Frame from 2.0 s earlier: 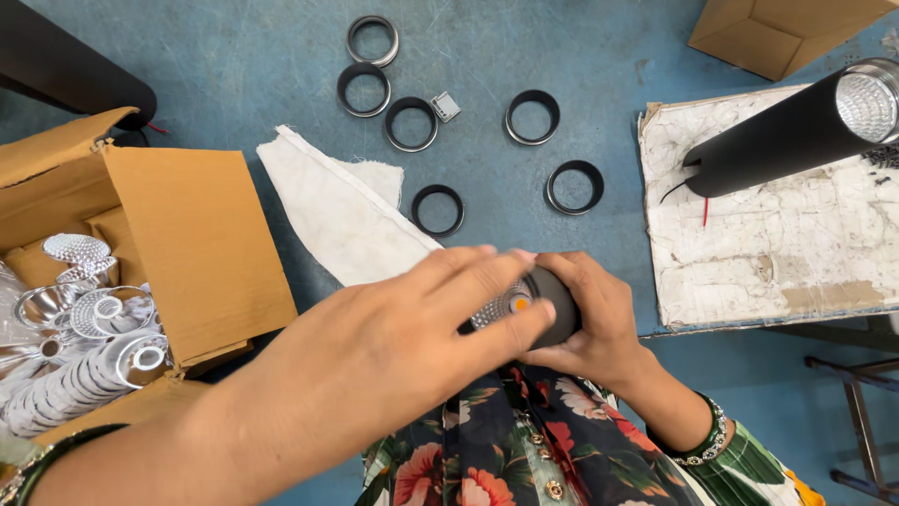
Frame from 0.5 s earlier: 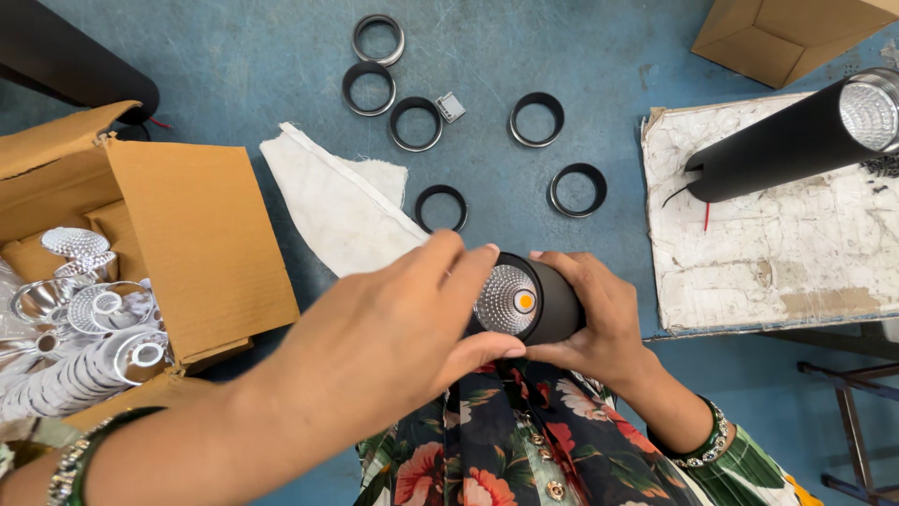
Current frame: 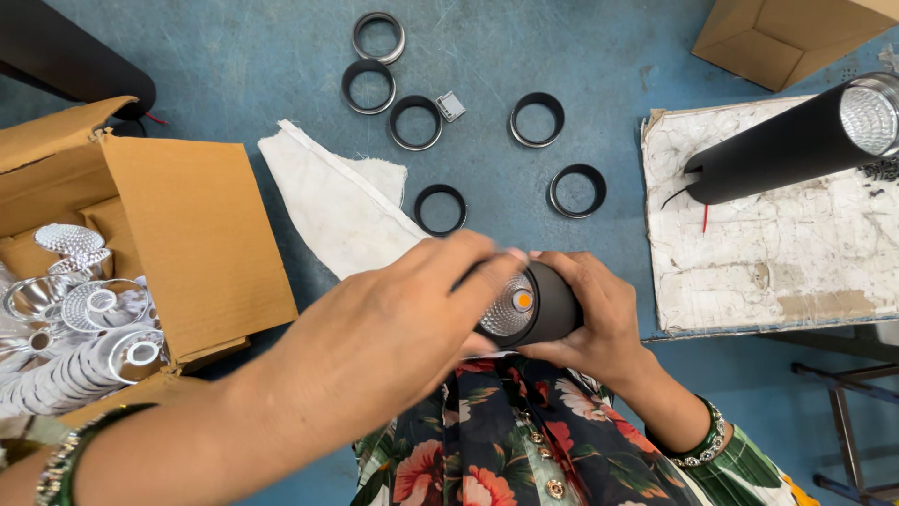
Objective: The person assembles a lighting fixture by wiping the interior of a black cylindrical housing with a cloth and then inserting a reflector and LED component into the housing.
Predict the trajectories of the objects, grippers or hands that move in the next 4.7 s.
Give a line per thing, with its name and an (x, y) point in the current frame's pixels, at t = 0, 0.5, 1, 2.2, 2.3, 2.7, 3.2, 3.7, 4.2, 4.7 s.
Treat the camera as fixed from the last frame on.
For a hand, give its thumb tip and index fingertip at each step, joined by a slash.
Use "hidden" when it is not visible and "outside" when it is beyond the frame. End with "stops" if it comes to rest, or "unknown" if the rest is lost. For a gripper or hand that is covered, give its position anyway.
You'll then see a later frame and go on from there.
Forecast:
left hand: (474, 342)/(514, 258) (499, 350)/(504, 256) (492, 312)/(532, 265) (538, 268)/(493, 263) (530, 276)/(498, 265) (518, 279)/(496, 268) (525, 272)/(495, 266) (532, 262)/(498, 259) (518, 275)/(502, 261) (514, 282)/(490, 273)
right hand: (505, 339)/(540, 254) (504, 335)/(537, 252) (518, 353)/(519, 268) (565, 342)/(545, 335) (546, 350)/(564, 307) (559, 351)/(571, 307) (573, 330)/(550, 329) (562, 337)/(549, 333) (562, 344)/(563, 302) (567, 335)/(561, 334)

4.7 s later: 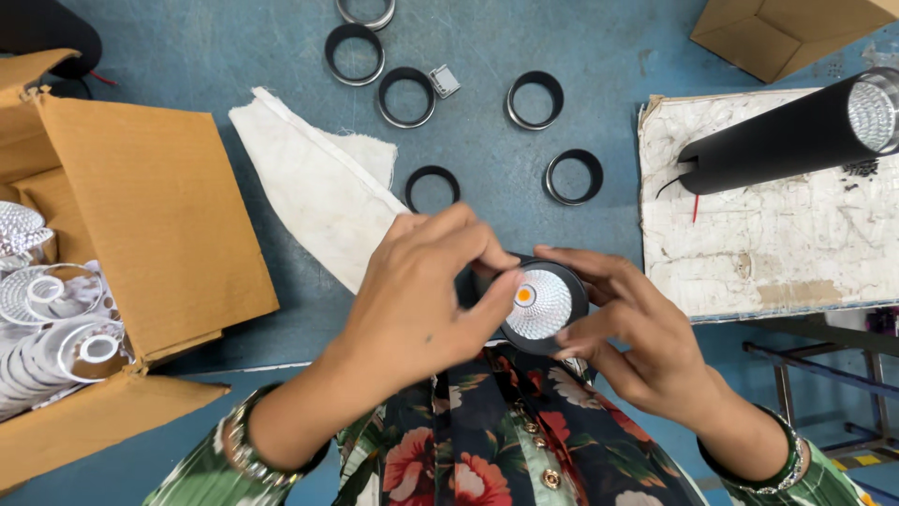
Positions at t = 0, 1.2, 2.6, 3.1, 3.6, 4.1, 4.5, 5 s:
black cylindrical lamp housing with reflector: (531, 299) (532, 303) (527, 306) (528, 303) (529, 325) (534, 311) outside outside
left hand: (521, 282)/(495, 272) (546, 273)/(498, 268) (520, 286)/(499, 273) (537, 277)/(502, 273) (523, 295)/(503, 292) (544, 379)/(556, 251) outside outside
right hand: (567, 334)/(565, 335) (560, 357)/(563, 347) (549, 352)/(556, 344) (537, 363)/(546, 341) (548, 365)/(564, 345) (559, 334)/(590, 272) (794, 245)/outside (778, 200)/(896, 186)

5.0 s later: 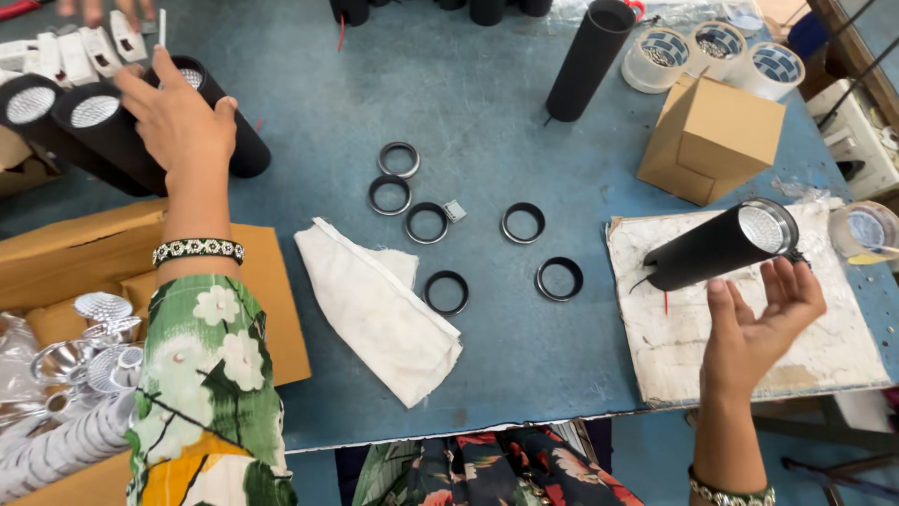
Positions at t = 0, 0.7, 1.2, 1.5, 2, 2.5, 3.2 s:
black cylindrical lamp housing with reflector: (218, 119) (244, 142) stops
black cylindrical lamp housing with reflector: (721, 247) (586, 321) (535, 343) (537, 339) (528, 340) (525, 336) (524, 348)
black ring with silver rim: (426, 222) (426, 222) (422, 229) (422, 222) (422, 266) (433, 275) (452, 284)
left hand: (229, 107)/(152, 54) (433, 257)/(416, 208) (429, 256)/(414, 212) (435, 237)/(417, 197) (432, 284)/(417, 246) (443, 299)/(431, 251) (456, 322)/(448, 259)
right hand: (713, 289)/(793, 272) (577, 358)/(607, 281) (517, 381)/(543, 302) (523, 379)/(568, 293) (523, 375)/(530, 358) (525, 380)/(540, 349) (534, 380)/(533, 346)

